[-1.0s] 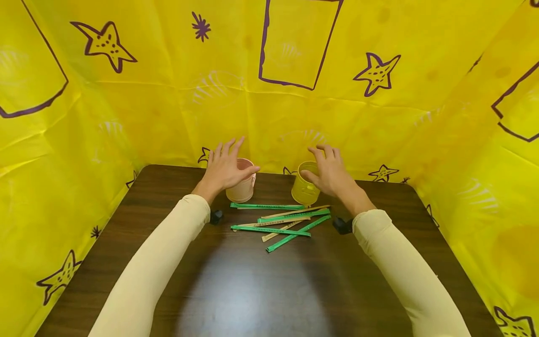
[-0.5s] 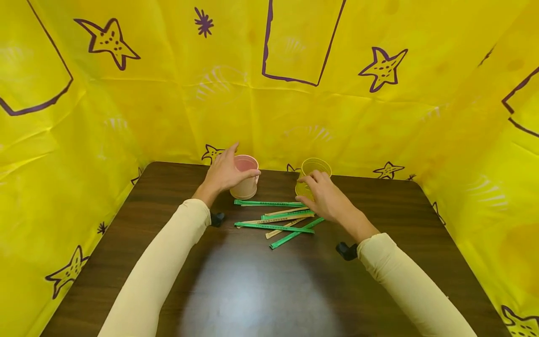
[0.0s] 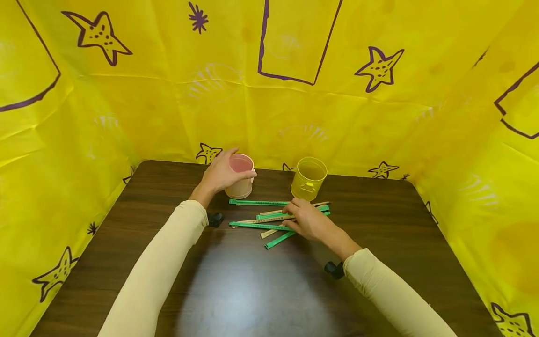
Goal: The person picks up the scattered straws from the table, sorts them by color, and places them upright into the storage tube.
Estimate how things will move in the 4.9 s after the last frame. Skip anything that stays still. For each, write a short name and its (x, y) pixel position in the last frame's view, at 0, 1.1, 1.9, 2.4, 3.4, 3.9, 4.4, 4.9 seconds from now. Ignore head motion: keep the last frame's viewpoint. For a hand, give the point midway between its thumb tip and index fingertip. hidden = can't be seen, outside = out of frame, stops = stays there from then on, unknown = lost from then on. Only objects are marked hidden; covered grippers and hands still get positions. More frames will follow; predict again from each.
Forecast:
green wrapped straw: (269, 227) (269, 229) (288, 178) (291, 142) (251, 167) stops
right hand: (280, 220) (261, 232) (286, 179) (288, 143) (259, 164) (274, 196) (262, 204) (260, 209)

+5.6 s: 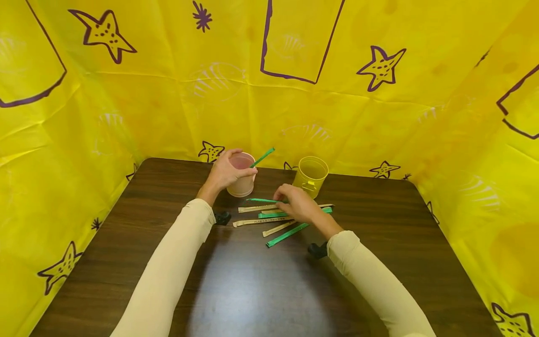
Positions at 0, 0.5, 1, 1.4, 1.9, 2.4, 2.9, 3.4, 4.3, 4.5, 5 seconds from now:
green wrapped straw: (279, 202) (289, 163) (283, 135) (274, 143) (253, 163) stops
green wrapped straw: (296, 229) (296, 229) (296, 229) (296, 229) (296, 229) (296, 229) (296, 229) (296, 229) (300, 227) (299, 220) (300, 176)
right hand: (272, 203) (284, 163) (279, 134) (270, 142) (271, 143) (282, 175) (286, 223) (287, 236) (286, 232) (286, 223) (291, 170)

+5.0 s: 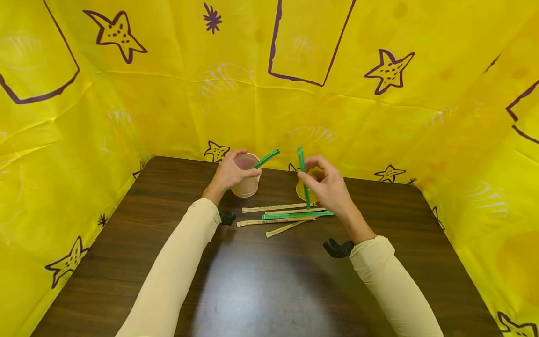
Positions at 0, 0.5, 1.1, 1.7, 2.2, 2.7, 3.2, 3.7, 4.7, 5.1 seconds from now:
green wrapped straw: (305, 178) (300, 133) (277, 149) (260, 164) stops
green wrapped straw: (298, 214) (298, 214) (298, 214) (298, 214) (298, 214) (298, 214) (298, 217) (301, 202) (299, 131) (275, 143)
right hand: (296, 172) (303, 128) (279, 142) (282, 146) (289, 199) (293, 218) (291, 219) (295, 203) (298, 129) (274, 141)

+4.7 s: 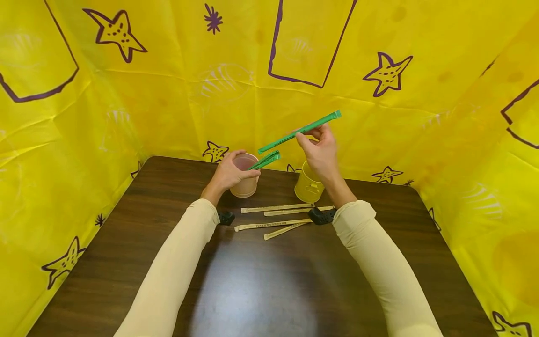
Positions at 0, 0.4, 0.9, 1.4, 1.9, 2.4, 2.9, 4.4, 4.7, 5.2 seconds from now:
green wrapped straw: (300, 132) (276, 144) (270, 150) (262, 162) stops
tan paper-wrapped straw: (272, 224) (272, 224) (272, 224) (272, 224) (272, 224) (272, 224) (272, 224) (284, 225) (312, 225) (339, 219)
left hand: (249, 161) (248, 161) (249, 161) (248, 161) (252, 156) (308, 150) (322, 158) (325, 168) stops
right hand: (298, 130) (274, 142) (269, 146) (284, 160) (296, 208) (291, 220) (286, 222) (291, 226) (310, 229) (339, 227)

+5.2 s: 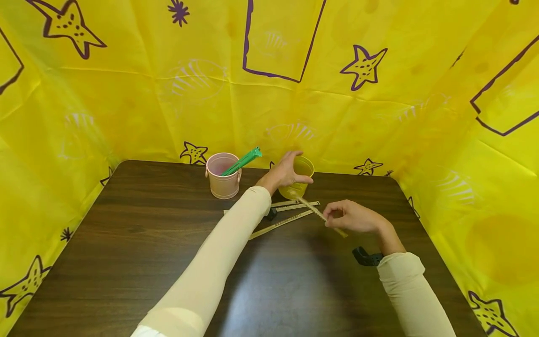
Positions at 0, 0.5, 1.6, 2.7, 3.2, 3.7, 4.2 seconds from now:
tan paper-wrapped straw: (322, 216) (363, 153) (311, 175) stops
tan paper-wrapped straw: (284, 223) (284, 223) (284, 223) (289, 225) (306, 222) (334, 215) (362, 154)
right hand: (323, 224) (336, 162) (311, 183) (279, 228) (299, 225) (327, 216) (362, 150)

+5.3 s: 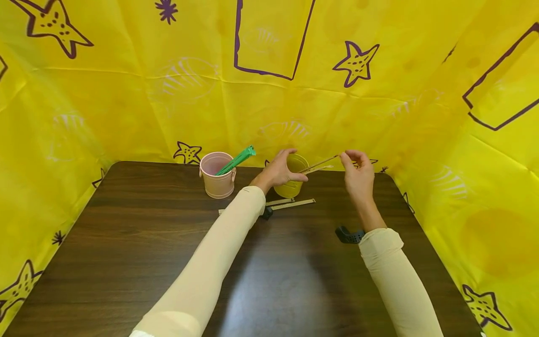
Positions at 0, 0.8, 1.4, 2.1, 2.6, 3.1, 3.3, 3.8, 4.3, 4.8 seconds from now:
tan paper-wrapped straw: (282, 206) (282, 207) (284, 213) (303, 220) (327, 190) (339, 149) (330, 151) (314, 166) (309, 169) (309, 169)
right hand: (340, 153) (270, 208) (268, 218) (291, 221) (330, 179) (347, 142) (336, 144) (336, 145) (326, 187) (271, 210)

